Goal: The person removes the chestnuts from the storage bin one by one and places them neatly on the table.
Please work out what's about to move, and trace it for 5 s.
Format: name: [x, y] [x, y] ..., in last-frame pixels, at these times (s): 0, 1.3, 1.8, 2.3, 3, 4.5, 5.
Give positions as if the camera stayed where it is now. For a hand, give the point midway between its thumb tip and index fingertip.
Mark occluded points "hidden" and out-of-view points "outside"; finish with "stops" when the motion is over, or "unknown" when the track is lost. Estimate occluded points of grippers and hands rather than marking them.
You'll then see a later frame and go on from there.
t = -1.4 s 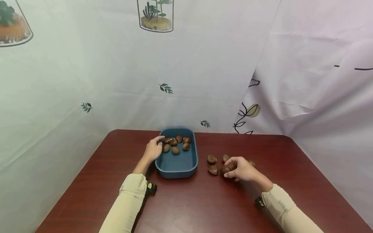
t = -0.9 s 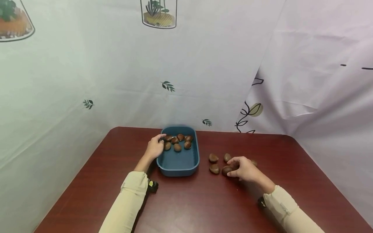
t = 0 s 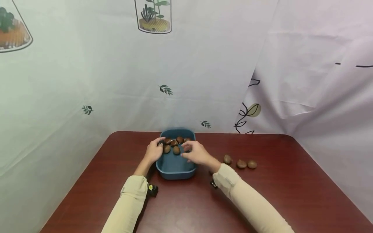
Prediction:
brown chestnut: [176, 150] [175, 157] [211, 160] [239, 166] [240, 173] stops
right hand: [178, 152] [170, 160] [208, 163] [237, 170] [238, 177] [208, 160] [175, 157]

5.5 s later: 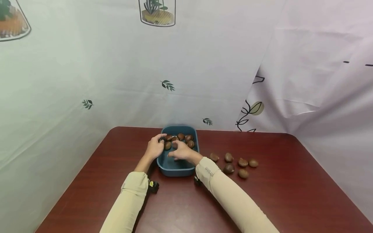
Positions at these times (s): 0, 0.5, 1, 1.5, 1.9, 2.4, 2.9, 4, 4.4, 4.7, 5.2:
brown chestnut: [168, 146] [168, 146] [166, 157] [178, 160] [207, 166] [246, 162] [258, 171] stops
right hand: [166, 150] [163, 149] [160, 158] [171, 162] [199, 168] [241, 163] [252, 172] [253, 174] [256, 174] [255, 171] [231, 159]

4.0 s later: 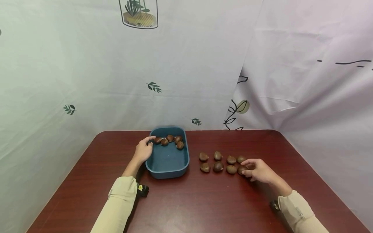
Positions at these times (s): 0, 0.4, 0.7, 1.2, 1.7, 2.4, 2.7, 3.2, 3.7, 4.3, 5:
brown chestnut: [180, 146] [180, 146] [180, 146] [180, 146] [180, 146] hidden hidden hidden [166, 148] [157, 153] [154, 166]
right hand: [240, 172] [243, 171] [243, 168] [219, 158] [187, 152] [169, 141] [167, 142] [167, 144] [159, 149] [153, 153] [150, 164]

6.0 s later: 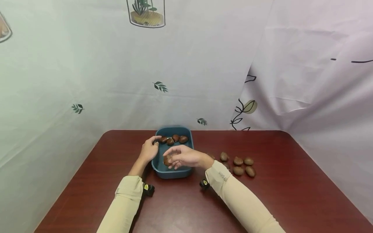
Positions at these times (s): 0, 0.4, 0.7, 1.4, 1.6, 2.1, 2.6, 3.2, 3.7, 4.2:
brown chestnut: [168, 161] [175, 162] [187, 166] [212, 175] [216, 176] [220, 178] [225, 183] [227, 182] [228, 177] [228, 177]
right hand: [162, 160] [170, 162] [183, 167] [209, 178] [213, 178] [218, 183] [222, 187] [224, 185] [224, 169] [188, 163]

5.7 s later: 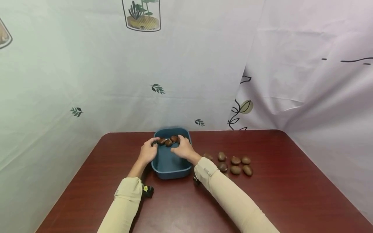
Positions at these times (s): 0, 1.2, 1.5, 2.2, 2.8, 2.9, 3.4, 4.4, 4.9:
brown chestnut: [161, 141] [161, 141] [161, 141] [161, 141] [161, 141] [161, 141] [159, 144] [162, 153] [160, 163]
right hand: [172, 143] [161, 148] [165, 144] [158, 147] [156, 149] [156, 149] [156, 149] [154, 155] [153, 166]

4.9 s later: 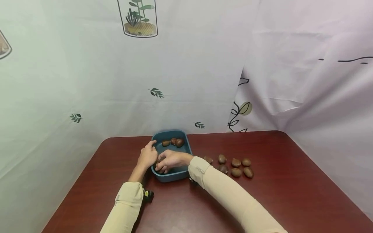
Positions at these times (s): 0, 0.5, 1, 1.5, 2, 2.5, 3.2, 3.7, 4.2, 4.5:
brown chestnut: [160, 167] [178, 164] [224, 174] [235, 181] [236, 182] [239, 181] stops
right hand: [152, 170] [173, 165] [218, 175] [234, 182] [235, 184] [235, 174] [168, 147] [164, 140] stops

